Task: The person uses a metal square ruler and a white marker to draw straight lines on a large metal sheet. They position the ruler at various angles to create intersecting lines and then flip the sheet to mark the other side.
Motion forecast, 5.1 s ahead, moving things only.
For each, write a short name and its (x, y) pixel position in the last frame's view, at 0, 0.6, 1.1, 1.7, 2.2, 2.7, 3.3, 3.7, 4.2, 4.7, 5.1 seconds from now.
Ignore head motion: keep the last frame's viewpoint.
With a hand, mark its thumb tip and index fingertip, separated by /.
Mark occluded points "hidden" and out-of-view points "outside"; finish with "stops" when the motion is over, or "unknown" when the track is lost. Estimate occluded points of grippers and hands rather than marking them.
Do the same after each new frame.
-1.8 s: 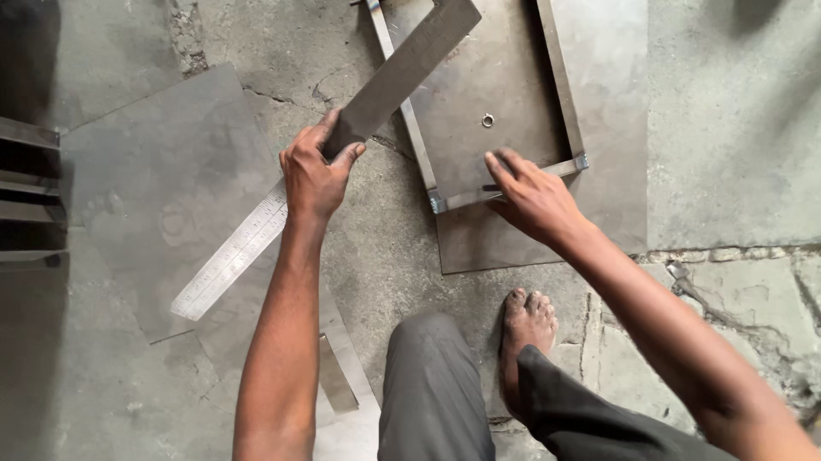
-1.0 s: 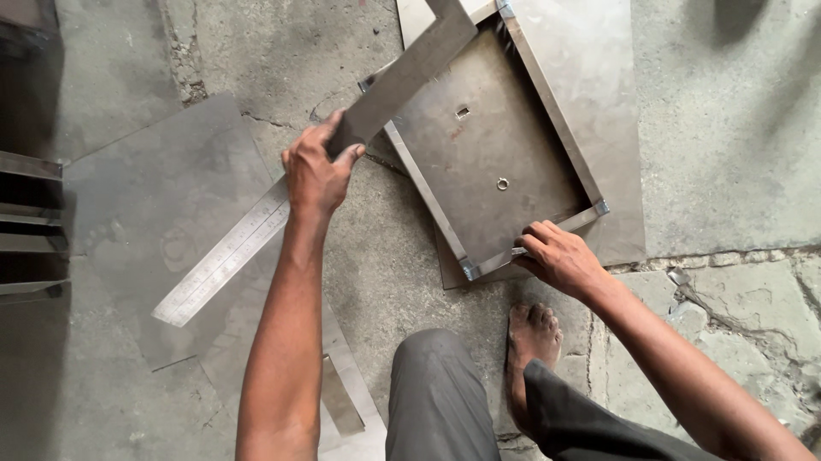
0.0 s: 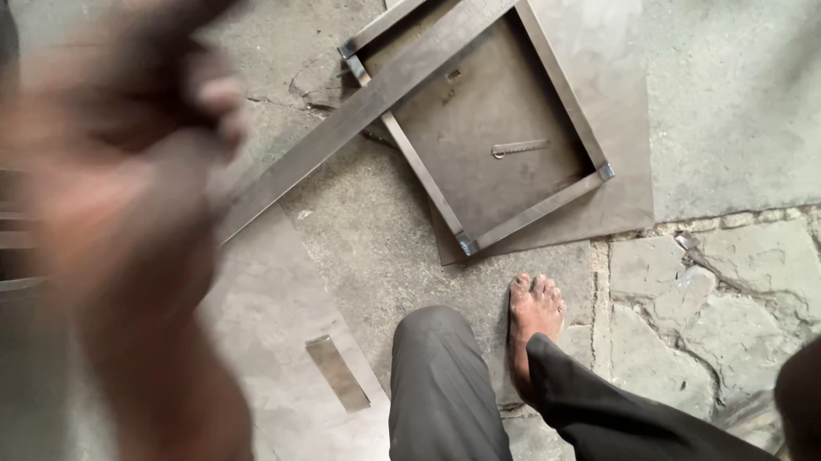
L-shaped steel square ruler: (378, 97) (378, 97) (378, 97) (378, 97) (378, 97) (378, 97) (378, 97) (378, 97) (378, 97) (326, 98) (258, 46)
flat white chalk marker: (520, 147) (520, 147) (520, 147) (520, 147) (520, 147) (520, 147) (520, 147) (520, 147) (520, 147) (503, 149) (496, 145)
left hand: (284, 112)/(251, 26) (137, 258)/(101, 160) (201, 235)/(151, 132) (239, 224)/(171, 113) (251, 181)/(167, 69) (242, 115)/outside (235, 140)/(107, 4) (221, 134)/outside (348, 150)/(279, 101) (352, 146)/(315, 118) (302, 108)/(263, 83)
right hand: (519, 288)/(526, 272) (513, 285)/(531, 280) (506, 299)/(519, 288) (504, 304)/(512, 291) (504, 303)/(512, 290) (509, 325)/(509, 298) (515, 303)/(520, 287) (518, 316)/(519, 290) (510, 157)/(512, 111) (521, 157)/(515, 149) (518, 158)/(511, 142)

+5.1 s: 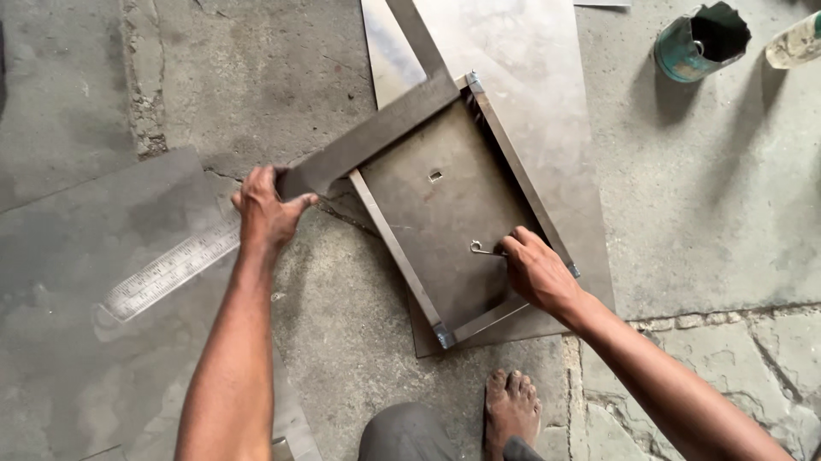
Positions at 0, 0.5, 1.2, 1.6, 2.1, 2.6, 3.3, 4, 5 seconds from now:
L-shaped steel square ruler: (318, 172) (302, 168) (266, 203) (270, 204) (360, 230) (366, 249) (363, 267) (312, 307) (445, 342)
welded rectangular metal tray frame: (454, 210) (454, 210) (454, 210) (452, 228) (452, 184) (428, 190) (428, 190) hidden hidden
flat white chalk marker: (494, 252) (490, 298) (485, 353) (492, 346) (486, 287) (497, 299) (472, 288) (478, 207) (522, 369)
left hand: (320, 202)/(287, 177) (315, 190)/(287, 162) (318, 201)/(290, 177) (319, 207)/(290, 183) (357, 259)/(335, 232) (372, 282)/(354, 256) (370, 290)/(350, 267) (291, 370)/(259, 352) (395, 371)/(397, 333)
right hand: (514, 266)/(507, 251) (508, 310)/(494, 294) (495, 353)/(488, 314) (501, 347)/(500, 310) (496, 295)/(491, 267) (500, 303)/(496, 275) (478, 292)/(480, 256) (496, 202)/(497, 197) (512, 380)/(509, 366)

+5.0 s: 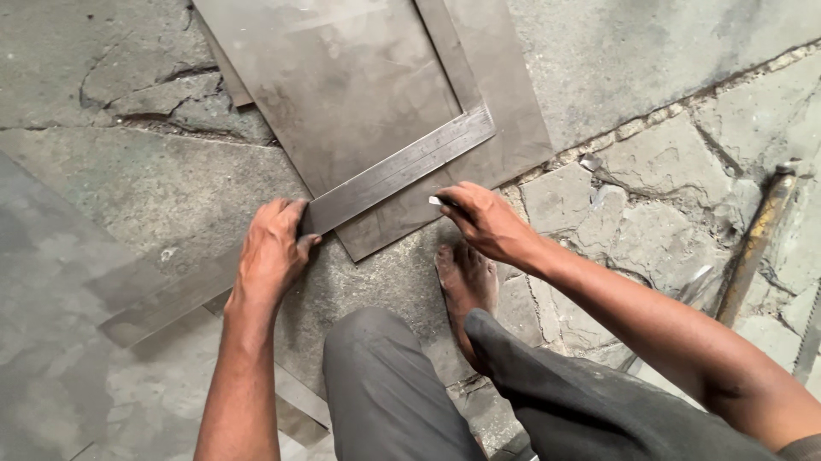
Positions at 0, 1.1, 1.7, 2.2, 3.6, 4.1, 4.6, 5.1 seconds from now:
L-shaped steel square ruler: (328, 211) (331, 213) (336, 221) (337, 225) (344, 223) (348, 222) (344, 223) (335, 223)
flat white chalk marker: (441, 202) (414, 219) (388, 225) (382, 226) (401, 268) (389, 222) (402, 250) (396, 248)
left hand: (318, 238)/(305, 199) (319, 237)/(305, 215) (306, 226)/(304, 227) (302, 225)/(306, 231) (309, 219)/(317, 229) (307, 219)/(322, 228) (311, 218)/(317, 219) (320, 237)/(314, 215)
right hand: (441, 209)/(436, 194) (417, 225)/(408, 211) (393, 229)/(392, 220) (383, 231)/(384, 222) (420, 267)/(407, 269) (392, 225)/(390, 218) (420, 251)/(407, 251) (403, 250)/(399, 247)

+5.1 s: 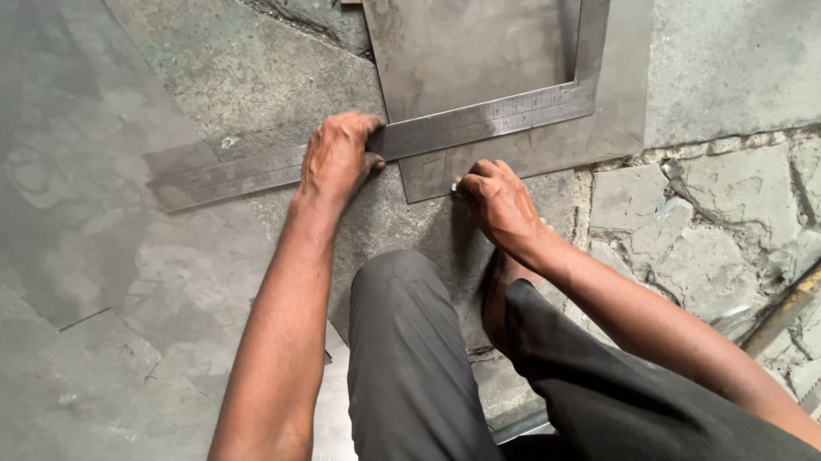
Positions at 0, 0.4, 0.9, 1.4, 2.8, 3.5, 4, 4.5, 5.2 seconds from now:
L-shaped steel square ruler: (398, 141) (397, 139) (406, 137) (405, 138) (400, 140) (397, 134) (403, 125) (436, 134) (441, 148)
flat white chalk marker: (457, 187) (454, 186) (422, 168) (429, 197) (407, 161) (411, 158) (415, 171) (511, 214) (569, 181)
large rectangular metal sheet: (498, 49) (498, 49) (498, 49) (498, 49) (498, 49) (498, 49) (498, 49) (498, 49) outside
left hand: (377, 150)/(379, 125) (379, 154)/(380, 125) (362, 118)/(375, 136) (358, 119)/(374, 137) (361, 122)/(371, 140) (368, 116)/(371, 127) (373, 111)/(375, 122) (408, 147)/(404, 126) (414, 205)/(384, 169)
right hand: (463, 191)/(460, 187) (461, 188)/(459, 186) (430, 174)/(429, 165) (440, 206)/(434, 194) (417, 171)/(410, 160) (428, 170)/(417, 158) (431, 179)/(420, 175) (519, 207)/(510, 212) (557, 166)/(554, 175)

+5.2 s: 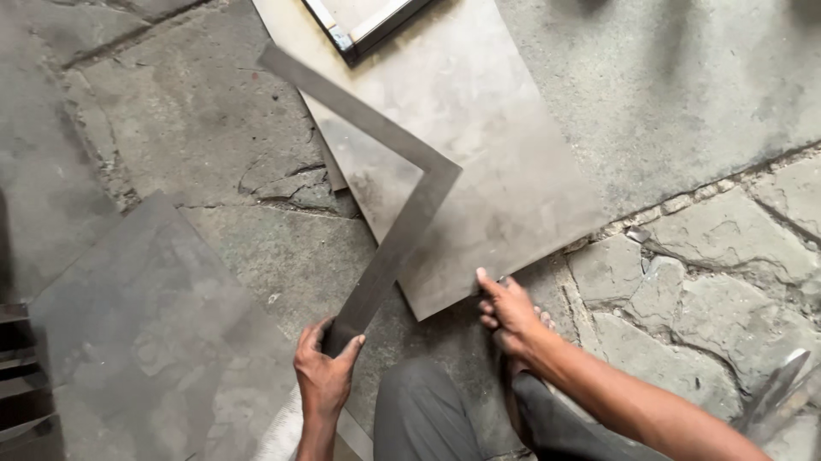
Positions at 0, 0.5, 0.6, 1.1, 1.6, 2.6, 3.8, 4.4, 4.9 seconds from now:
L-shaped steel square ruler: (372, 292) (353, 292) (355, 286) (353, 275) (343, 269) (383, 165) (389, 177) stops
flat white chalk marker: (499, 282) (604, 264) (609, 270) (605, 301) (597, 310) (554, 265) (564, 112) (522, 131) (512, 137)
large rectangular metal sheet: (430, 122) (477, 121) (480, 121) (474, 131) (474, 140) (445, 169) stops
left hand: (361, 338)/(336, 319) (356, 329)/(332, 316) (359, 327)/(334, 313) (351, 318)/(326, 304) (342, 315)/(316, 302) (380, 183)/(369, 150) (377, 183)/(362, 165) (384, 189)/(369, 170) (378, 181)/(366, 169)
right hand: (481, 274)/(486, 281) (579, 261)/(589, 269) (585, 269)/(592, 266) (581, 301)/(587, 316) (572, 309)/(576, 321) (545, 264)/(538, 253) (566, 112)/(558, 110) (528, 130)/(518, 128) (510, 137)/(510, 138)

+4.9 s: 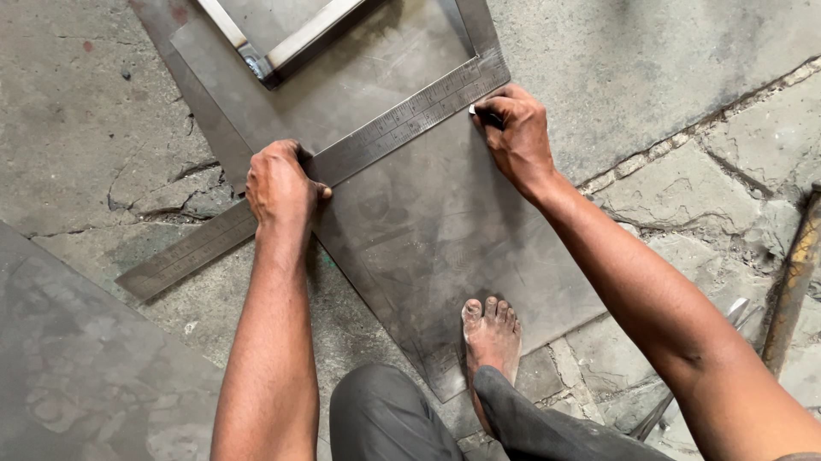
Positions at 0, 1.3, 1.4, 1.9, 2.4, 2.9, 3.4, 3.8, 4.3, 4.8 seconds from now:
L-shaped steel square ruler: (333, 165) (337, 172) (334, 164) (295, 183) (290, 186) (292, 188) (310, 182) (320, 185) (323, 194) (320, 193)
flat white chalk marker: (476, 111) (475, 118) (484, 160) (489, 176) (484, 174) (487, 174) (423, 191) (356, 191) stops
left hand: (318, 176)/(301, 160) (319, 184)/(307, 169) (322, 187)/(305, 162) (286, 208)/(270, 174) (278, 212)/(267, 179) (278, 212)/(266, 183) (295, 205)/(281, 182) (280, 194)/(288, 196) (285, 198)/(291, 204) (282, 197)/(287, 200)
right hand: (475, 112)/(474, 113) (492, 128)/(487, 127) (502, 153)/(495, 155) (504, 170)/(496, 177) (503, 174)/(493, 174) (507, 186)/(490, 177) (425, 192)/(429, 187) (365, 192)/(358, 186) (372, 193)/(366, 194) (364, 196)/(357, 192)

